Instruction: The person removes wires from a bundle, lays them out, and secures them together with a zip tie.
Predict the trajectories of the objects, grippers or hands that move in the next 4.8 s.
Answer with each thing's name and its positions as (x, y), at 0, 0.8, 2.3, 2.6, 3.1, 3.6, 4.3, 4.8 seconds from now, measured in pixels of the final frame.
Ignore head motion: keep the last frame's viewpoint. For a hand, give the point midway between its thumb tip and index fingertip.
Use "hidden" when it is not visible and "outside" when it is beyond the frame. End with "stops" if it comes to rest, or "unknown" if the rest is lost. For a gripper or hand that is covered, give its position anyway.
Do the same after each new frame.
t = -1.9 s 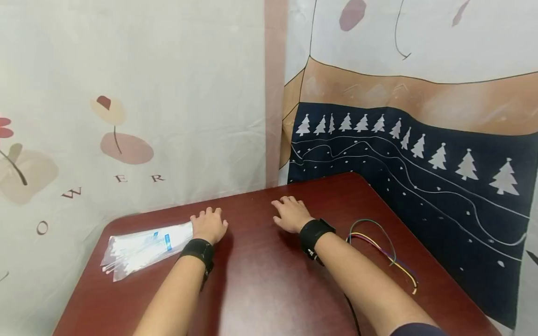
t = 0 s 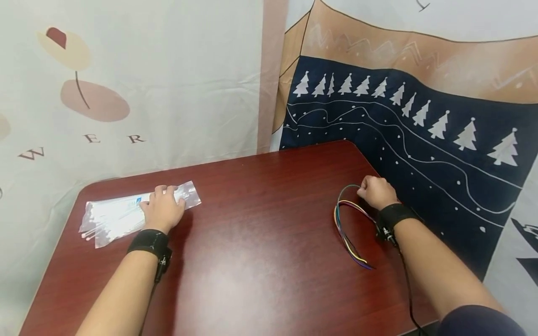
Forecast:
green wire: (353, 186) (324, 139) (245, 164) (242, 185) (242, 216) (238, 224) stops
left hand: (176, 194) (205, 187) (217, 209) (203, 211) (188, 229) (182, 236) (185, 239) (188, 230)
right hand: (367, 192) (340, 144) (269, 191) (276, 207) (286, 219) (285, 216) (289, 216) (348, 209)

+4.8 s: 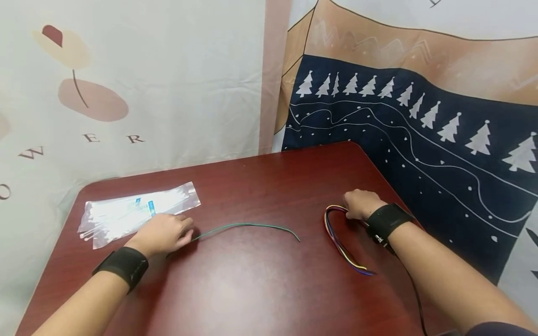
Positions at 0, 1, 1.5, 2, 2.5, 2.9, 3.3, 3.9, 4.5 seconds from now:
red wire: (339, 208) (356, 189) (363, 169) (360, 152) (353, 138) (296, 149) (268, 160) (252, 172) (236, 186)
left hand: (186, 233) (187, 225) (187, 225) (193, 225) (204, 221) (254, 207) (247, 210) (216, 207) (190, 212)
right hand: (351, 213) (371, 195) (376, 179) (372, 160) (360, 148) (306, 162) (281, 173) (276, 185) (277, 205)

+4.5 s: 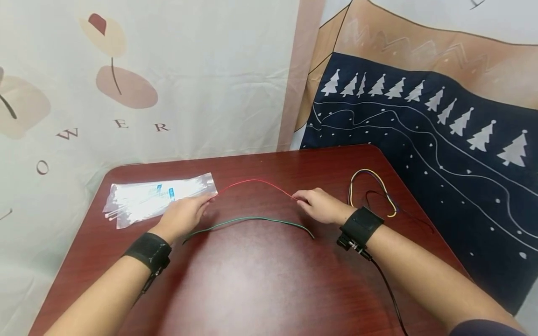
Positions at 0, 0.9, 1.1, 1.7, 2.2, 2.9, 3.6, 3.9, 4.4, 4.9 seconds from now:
red wire: (256, 180) (254, 213) (254, 214) (253, 213) (259, 217) stops
blue wire: (366, 171) (366, 171) (366, 171) (366, 171) (366, 171) (366, 171) (370, 169) (375, 170) (380, 150) (364, 141)
left hand: (210, 203) (196, 220) (196, 223) (199, 228) (206, 230) (204, 220) stops
right hand: (296, 202) (304, 215) (304, 216) (295, 219) (298, 225) (385, 188) (396, 198) (401, 196) (399, 180) (381, 163)

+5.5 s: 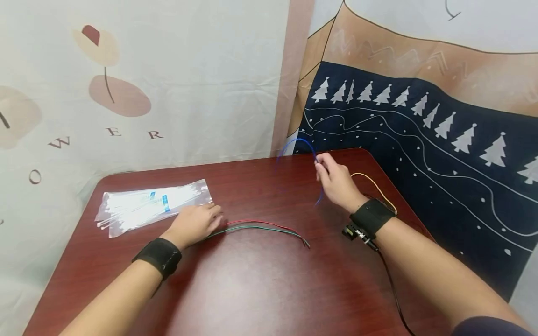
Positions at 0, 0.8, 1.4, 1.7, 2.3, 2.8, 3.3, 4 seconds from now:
blue wire: (298, 139) (261, 154) (254, 172) (250, 181) (244, 204) (245, 215) (245, 207) (250, 216)
left hand: (221, 216) (238, 212) (199, 212) (188, 215) (173, 225) (170, 232) (181, 230) (185, 235)
right hand: (318, 165) (279, 181) (285, 193) (291, 204) (297, 212) (300, 215) (295, 218) (304, 209)

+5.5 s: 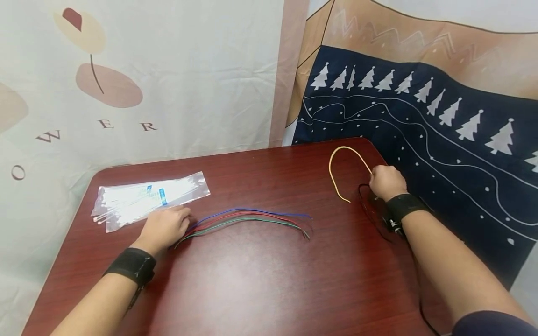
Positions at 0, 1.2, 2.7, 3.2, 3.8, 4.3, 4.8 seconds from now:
yellow wire: (345, 147) (238, 140) (239, 201) (239, 199) (243, 204) stops
left hand: (186, 219) (243, 207) (171, 215) (174, 218) (182, 228) stops
right hand: (377, 180) (272, 177) (297, 202) (294, 205) (295, 213) (374, 185) (399, 199)

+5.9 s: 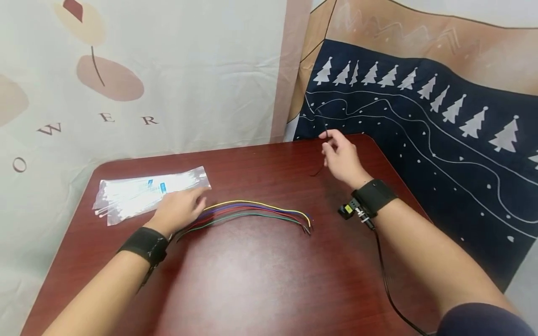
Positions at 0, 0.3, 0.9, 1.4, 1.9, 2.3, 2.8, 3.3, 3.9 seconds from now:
black wire: (308, 113) (266, 115) (248, 130) (244, 147) (242, 187) (241, 194) (238, 196) stops
left hand: (207, 196) (232, 181) (233, 180) (201, 185) (177, 206) (179, 211) (186, 216) (170, 208) (96, 208)
right hand: (325, 140) (286, 148) (267, 162) (292, 171) (300, 190) (296, 196) (291, 205) (293, 200) (298, 199)

